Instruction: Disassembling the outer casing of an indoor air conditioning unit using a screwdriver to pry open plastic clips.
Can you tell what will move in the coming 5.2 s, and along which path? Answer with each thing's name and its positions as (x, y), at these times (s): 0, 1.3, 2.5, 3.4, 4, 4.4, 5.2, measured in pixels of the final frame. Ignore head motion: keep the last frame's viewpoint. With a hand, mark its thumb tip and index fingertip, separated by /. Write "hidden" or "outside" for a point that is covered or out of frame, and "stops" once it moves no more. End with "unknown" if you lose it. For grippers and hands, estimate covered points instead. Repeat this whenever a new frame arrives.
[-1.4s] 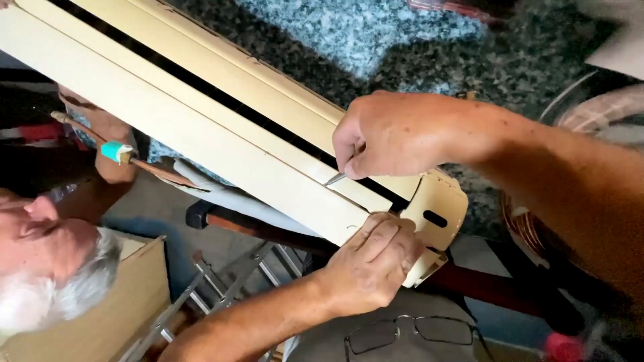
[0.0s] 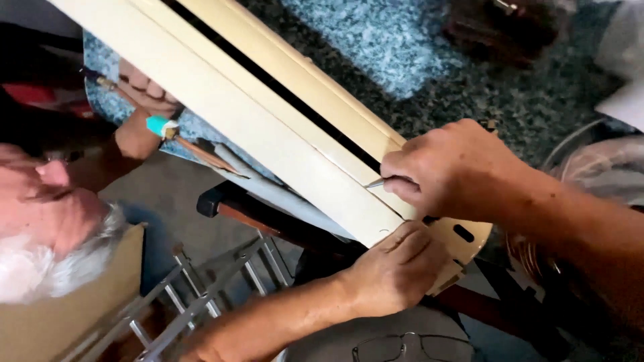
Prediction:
cream indoor air conditioner unit: (277, 116) (320, 131) (282, 152) (269, 154) (264, 144) (248, 129) (227, 111)
small silver screwdriver: (380, 182) (389, 163) (360, 173) (395, 198) (401, 206) (385, 197) (390, 207)
left hand: (439, 260)/(434, 260) (452, 268)/(450, 269) (430, 272)/(424, 280) (427, 284)/(423, 281) (428, 274)/(424, 278) (432, 271)/(429, 273) (443, 275)/(429, 283)
right hand: (394, 176)/(425, 185) (398, 168)/(416, 180) (368, 180)/(391, 171) (404, 205)/(429, 205) (418, 227)/(428, 213) (423, 215)/(423, 217) (423, 214)/(422, 216)

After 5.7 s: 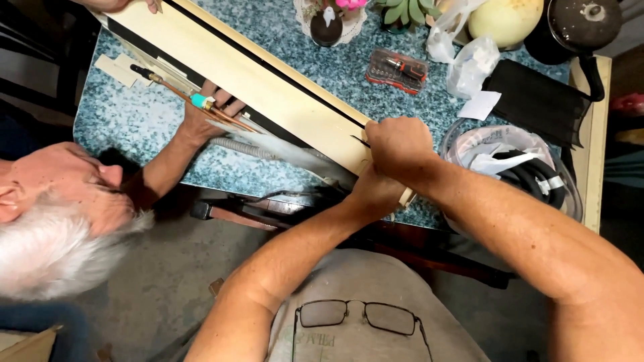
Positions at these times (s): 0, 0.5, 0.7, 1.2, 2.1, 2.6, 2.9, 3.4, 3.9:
cream indoor air conditioner unit: (257, 90) (261, 86) (270, 80) (275, 83) (285, 93) (284, 96) (279, 89) (280, 81) (277, 89)
small silver screwdriver: (361, 142) (364, 142) (362, 143) (366, 143) (404, 178) (412, 177) (411, 172) (412, 168) (414, 163)
left hand: (413, 180)/(407, 185) (417, 183)/(414, 183) (414, 184)/(412, 181) (357, 143)/(367, 146) (241, 90)/(236, 54) (266, 95)/(268, 81) (275, 95)/(282, 86) (256, 84)/(240, 58) (217, 51)/(193, 21)
right hand: (386, 151)/(378, 139) (387, 144)/(386, 143) (379, 149)/(381, 146) (375, 159)/(381, 153) (404, 188)/(409, 181) (399, 180)/(406, 179) (398, 179)/(405, 173) (399, 178)/(411, 172) (399, 175)/(412, 169)

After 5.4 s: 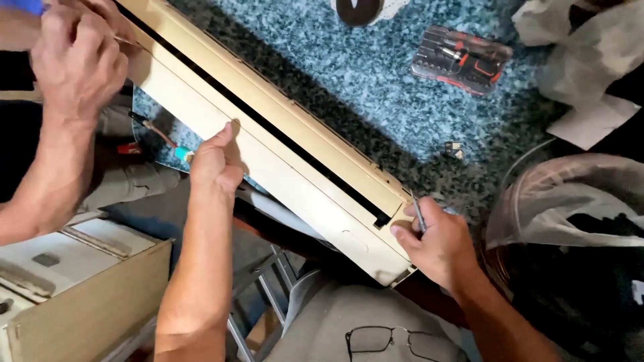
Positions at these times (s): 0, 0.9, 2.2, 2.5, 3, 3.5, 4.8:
cream indoor air conditioner unit: (257, 136) (242, 129) (214, 109) (209, 111) stops
small silver screwdriver: (419, 214) (399, 208) (313, 148) (304, 151) (286, 158) (285, 152) (301, 147)
left hand: (232, 123)/(228, 127) (247, 123)/(236, 122) (263, 146)/(272, 145) (263, 149)/(272, 150) (263, 151)/(270, 153) (260, 153)/(267, 156) (258, 152)/(271, 156)
right hand: (397, 232)/(408, 217) (378, 217)/(391, 207) (292, 166)/(309, 162) (287, 169)/(300, 166) (278, 176)/(291, 173) (279, 182)/(293, 169) (287, 161)/(298, 162)

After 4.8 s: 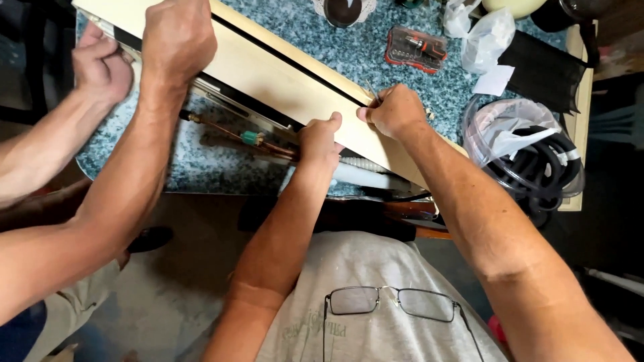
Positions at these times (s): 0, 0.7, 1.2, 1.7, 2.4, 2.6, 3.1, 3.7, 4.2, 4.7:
cream indoor air conditioner unit: (267, 82) (267, 80) (268, 81) (266, 80) (267, 81) (269, 82) (271, 83) (274, 80) (278, 73) (272, 84)
small silver screwdriver: (373, 98) (375, 96) (366, 95) (319, 65) (315, 64) (316, 64) (316, 62) (295, 47) (277, 33) (276, 35)
left hand: (339, 107)/(329, 120) (338, 109)/(329, 118) (314, 91)/(307, 103) (293, 85)/(295, 93) (294, 91)/(290, 99) (295, 91)/(292, 99) (298, 92)/(287, 97) (290, 78)/(282, 85) (283, 65)/(267, 69) (280, 73)/(275, 72)
right hand: (359, 115)/(368, 115) (361, 112)/(369, 113) (357, 112)/(365, 112) (305, 76)/(327, 83) (305, 75)/(325, 85) (305, 76)/(324, 85) (308, 78)/(318, 80) (300, 71)/(314, 73) (270, 56)/(296, 58) (273, 61)/(299, 56)

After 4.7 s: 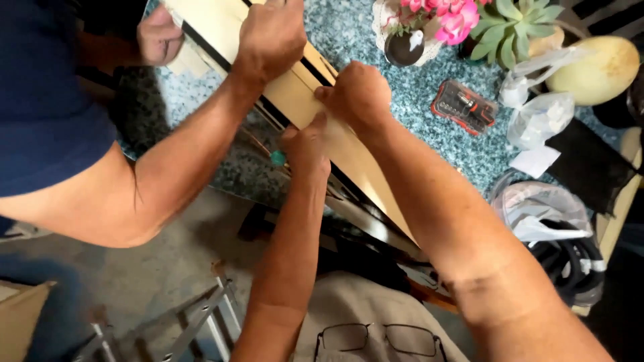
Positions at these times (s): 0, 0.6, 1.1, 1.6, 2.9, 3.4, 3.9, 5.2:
cream indoor air conditioner unit: (312, 116) (333, 133) (347, 130) (348, 131) (346, 140) (337, 151) stops
small silver screwdriver: (330, 70) (340, 71) (316, 60) (309, 62) hidden hidden (429, 176) (424, 184)
left hand: (323, 109)/(318, 104) (323, 105)/(313, 106) (332, 96)/(282, 99) (326, 101)/(295, 110) (331, 98)/(294, 105) (310, 106)/(276, 103) (309, 103)/(274, 102) (310, 111)/(279, 112)
right hand: (319, 94)/(347, 96) (347, 81)/(343, 74) (325, 57)/(317, 59) (317, 57)/(329, 63) (319, 74)/(320, 74) (415, 124)/(422, 129) (439, 173)/(450, 178) (427, 183)/(442, 178)

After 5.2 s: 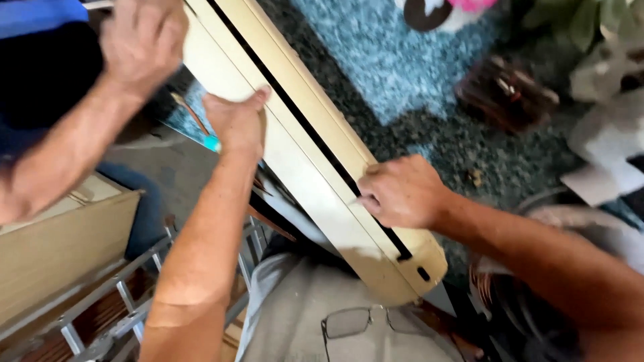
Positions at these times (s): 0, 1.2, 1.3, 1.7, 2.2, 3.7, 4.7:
cream indoor air conditioner unit: (292, 141) (292, 142) (291, 141) (291, 132) (296, 134) (286, 148) (288, 156)
small silver screwdriver: (359, 200) (354, 208) (354, 208) (354, 209) (355, 210) (346, 220) (357, 241)
left hand: (265, 92)/(231, 93) (265, 84)/(227, 102) (265, 83)/(227, 100) (269, 81)/(228, 78) (266, 84)/(226, 84) (332, 277)/(343, 218) (342, 275)/(343, 221)
right hand: (362, 199)/(384, 197) (383, 218)/(375, 226) (384, 219)/(375, 226) (380, 219)/(373, 221) (370, 208)/(381, 227) (351, 221)/(365, 215) (357, 240)/(374, 234)

